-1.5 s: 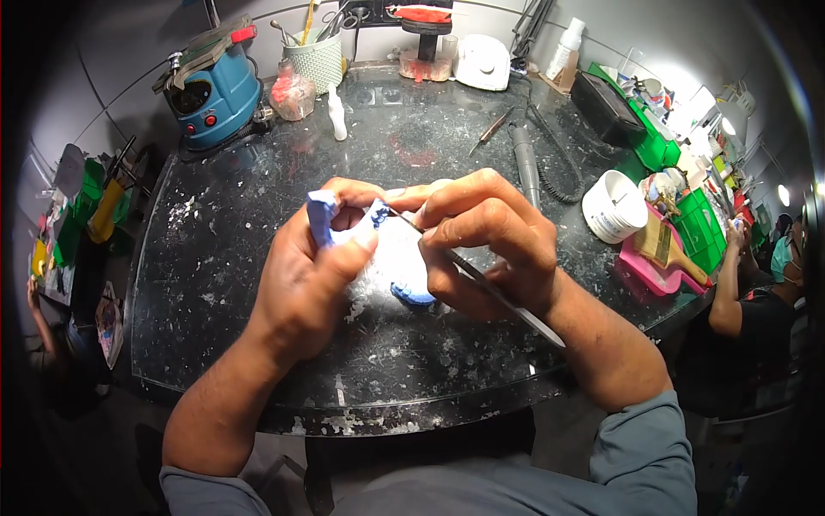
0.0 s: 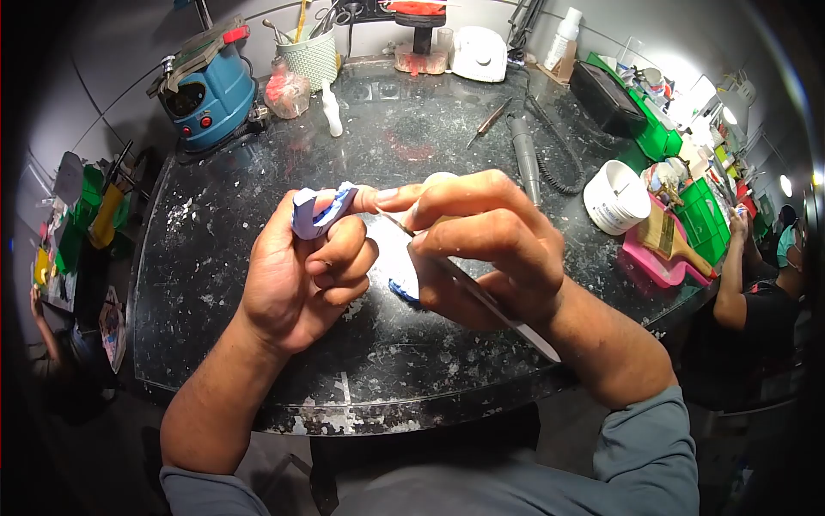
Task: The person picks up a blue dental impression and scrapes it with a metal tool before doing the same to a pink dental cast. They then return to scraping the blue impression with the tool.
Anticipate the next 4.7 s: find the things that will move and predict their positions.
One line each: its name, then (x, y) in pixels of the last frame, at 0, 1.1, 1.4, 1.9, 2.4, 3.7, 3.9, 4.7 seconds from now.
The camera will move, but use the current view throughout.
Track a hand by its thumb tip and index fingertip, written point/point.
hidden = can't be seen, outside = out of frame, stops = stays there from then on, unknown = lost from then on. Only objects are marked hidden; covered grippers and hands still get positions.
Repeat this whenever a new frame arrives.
blue dental arch model: (320, 219) (356, 231) (354, 237) (321, 230) (314, 234) (365, 181) (367, 181) (358, 185)
metal scalpel: (469, 284) (470, 278) (470, 279) (466, 284) (471, 269) (476, 231) (477, 232) (474, 218)
small yellow jar: (440, 184) (440, 184) (440, 184) (440, 184) (440, 184) (440, 184) (440, 184) (424, 212)
left hand: (305, 178)/(372, 199) (314, 190)/(390, 182) (321, 187)/(389, 182) (289, 160)/(379, 204) (259, 164)/(382, 233) (300, 166)/(374, 194) (300, 167)/(378, 193) (306, 178)/(360, 169)
right hand: (411, 250)/(426, 241) (407, 251)/(415, 228) (410, 245)/(418, 226) (408, 259)/(418, 237) (391, 249)/(385, 213) (410, 200)/(406, 169) (409, 202)/(409, 173) (424, 225)/(415, 163)

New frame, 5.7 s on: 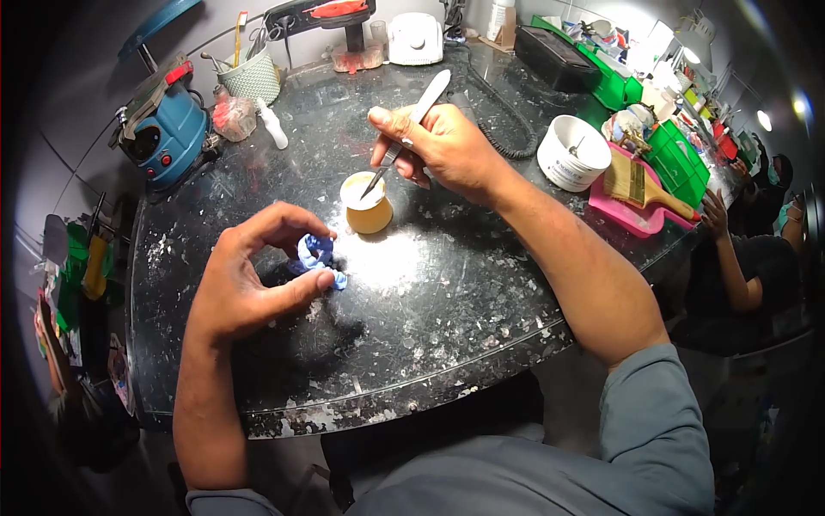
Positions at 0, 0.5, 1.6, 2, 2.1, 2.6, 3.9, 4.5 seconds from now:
blue dental arch model: (317, 262) (322, 264) (238, 199) (268, 210) (279, 213) (280, 212) (256, 213) (273, 225)
metal scalpel: (407, 132) (405, 130) (402, 138) (399, 132) (384, 142) (374, 170) (382, 178) (372, 202)
blue dental arch model: (313, 245) (318, 242) (302, 267) stops
left hand: (334, 283)/(323, 239) (339, 282)/(318, 227) (258, 212)/(248, 180) (320, 236)/(294, 182) (329, 249)/(308, 176) (330, 285)/(315, 172) (322, 232)/(271, 195) (319, 267)/(271, 179)
right hand: (377, 112)/(376, 159) (372, 119)/(378, 160) (370, 123)/(374, 166) (380, 101)/(366, 146) (381, 106)/(357, 146) (343, 189)/(330, 172) (338, 185)/(312, 164) (321, 221)/(315, 182)

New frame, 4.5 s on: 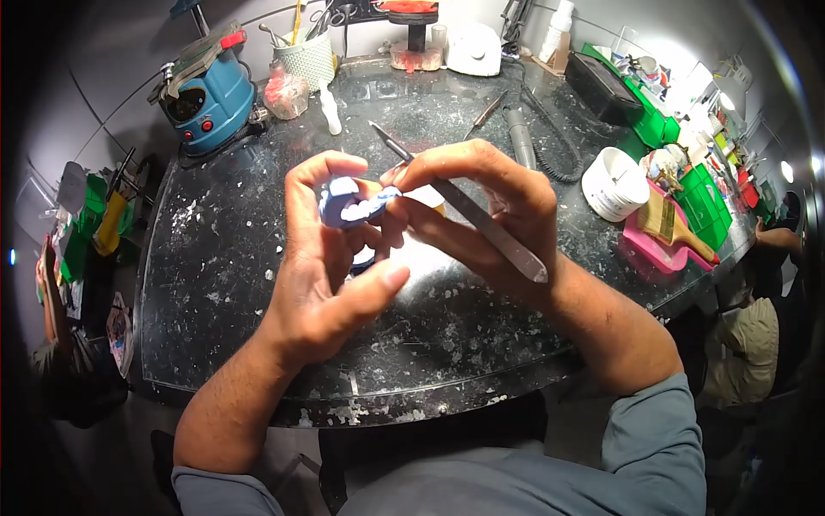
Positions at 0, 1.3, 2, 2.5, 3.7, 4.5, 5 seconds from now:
blue dental arch model: (351, 208) (363, 192) (335, 164) (340, 168) (341, 171) (352, 164) (351, 166)
metal scalpel: (460, 203) (479, 184) (451, 220) (459, 218) (458, 221) (463, 222) (466, 224)
left hand: (398, 258)/(351, 160) (291, 176)/(376, 156) (287, 153)/(353, 141) (291, 152)/(356, 140) (296, 152)/(353, 136) (319, 170)/(348, 127) (325, 179)/(347, 123)
right hand: (403, 212)/(407, 172) (415, 190)/(428, 147) (405, 204)/(406, 169) (411, 204)/(416, 180) (413, 204)/(417, 189) (425, 201)/(428, 191) (428, 203)/(428, 193)

